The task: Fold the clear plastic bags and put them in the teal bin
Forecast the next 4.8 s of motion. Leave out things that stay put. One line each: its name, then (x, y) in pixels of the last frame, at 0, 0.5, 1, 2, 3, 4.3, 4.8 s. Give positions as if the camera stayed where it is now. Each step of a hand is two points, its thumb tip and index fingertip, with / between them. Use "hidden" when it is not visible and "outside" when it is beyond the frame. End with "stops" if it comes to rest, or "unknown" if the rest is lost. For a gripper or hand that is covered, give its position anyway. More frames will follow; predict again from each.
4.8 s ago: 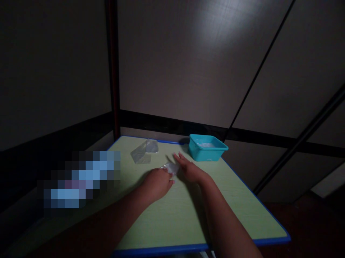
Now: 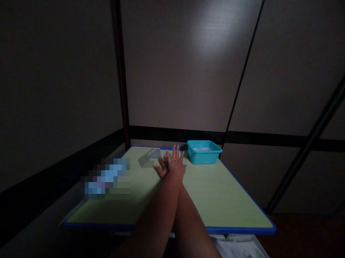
small folded clear plastic bag: hidden (171, 171) (169, 172) (170, 165) (202, 146) hidden hidden

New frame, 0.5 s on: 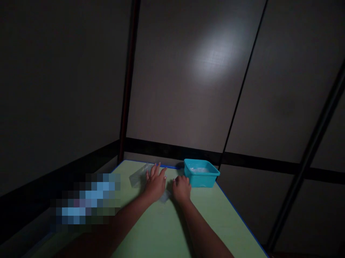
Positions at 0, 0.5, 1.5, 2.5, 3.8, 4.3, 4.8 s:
small folded clear plastic bag: (165, 195) (163, 195) (165, 188) (199, 167) hidden hidden (197, 169)
left hand: (164, 178)/(167, 169) (156, 193)/(161, 180) (165, 182)/(165, 185) (164, 186)/(168, 181) (159, 185)/(155, 177) (156, 182)/(153, 176) (155, 180)/(154, 176)
right hand: (175, 180)/(175, 180) (166, 192)/(171, 192) (168, 185)/(172, 186) (207, 166)/(206, 162) unknown

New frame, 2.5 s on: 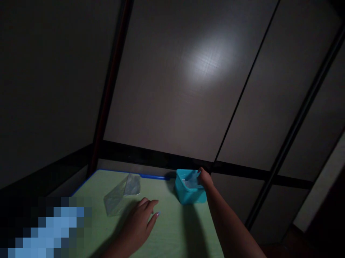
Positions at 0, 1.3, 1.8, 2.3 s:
left hand: (155, 212)/(160, 204) (148, 209)/(142, 197) (143, 205)/(139, 195) (142, 203)/(140, 194)

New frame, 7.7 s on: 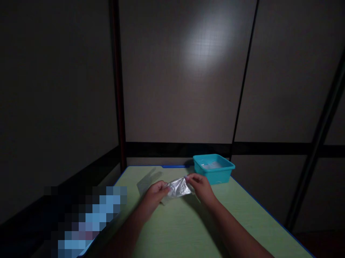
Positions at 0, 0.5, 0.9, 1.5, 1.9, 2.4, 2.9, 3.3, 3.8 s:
clear plastic disposable glove: (177, 189) (179, 183) (177, 184) (174, 195) (176, 191) (174, 198) (167, 195) (158, 192) (178, 210)
left hand: (171, 187)/(170, 190) (164, 181)/(162, 186) (157, 175)/(165, 180) (172, 187)/(174, 192) (176, 194)/(177, 194) (155, 174)/(159, 179) (156, 178)/(158, 184) (149, 173)/(152, 171) (181, 208)/(184, 203)
right hand: (185, 178)/(185, 183) (197, 170)/(199, 177) (197, 169)/(198, 180) (184, 186)/(183, 172) (180, 187)/(186, 187) (181, 187)/(182, 186) (188, 178)/(193, 181) (190, 176)/(187, 177) (182, 186)/(181, 184)

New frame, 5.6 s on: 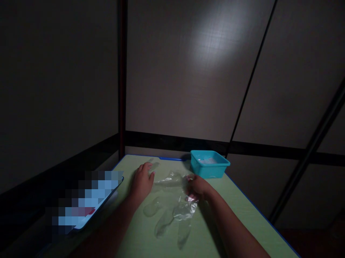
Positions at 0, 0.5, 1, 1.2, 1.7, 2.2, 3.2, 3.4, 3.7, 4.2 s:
clear plastic disposable glove: (172, 199) (174, 203) (169, 206) (167, 206) (167, 203) (167, 192) (168, 203) (165, 201) (171, 194) (171, 191)
left hand: (154, 172)/(154, 167) (174, 219)/(173, 186) (172, 202)/(172, 186) (173, 211)/(172, 191) (170, 212)/(165, 205) (174, 207)/(166, 210) (164, 199)/(168, 187) (160, 190)/(162, 179) (167, 196)/(170, 180) (167, 200)/(169, 183)
right hand: (184, 179)/(184, 178) (180, 182)/(179, 170) (176, 207)/(178, 178) (172, 204)/(181, 177) (174, 196)/(179, 177) (176, 186)/(182, 174) (177, 204)/(178, 175) (176, 231)/(161, 197) outside/(153, 257) outside/(154, 218)

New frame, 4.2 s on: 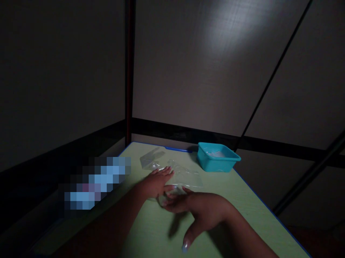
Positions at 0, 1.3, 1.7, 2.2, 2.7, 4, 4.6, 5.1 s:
clear plastic disposable glove: (178, 181) (176, 178) (176, 181) (177, 186) (181, 189) (182, 196) (178, 195) (178, 194)
left hand: (173, 189)/(175, 173) (178, 192)/(181, 179) (177, 192)/(176, 187) (176, 186)/(181, 179) (176, 208)/(180, 176) (182, 208)/(187, 185) (176, 174)/(179, 168) (179, 176)/(181, 171)
right hand: (186, 253)/(162, 206) (183, 193)/(175, 194) (181, 191)/(173, 189) (184, 195)/(188, 197) (190, 181)/(191, 185) (185, 176)/(186, 175) (190, 177)/(185, 173) (193, 182)/(186, 180)

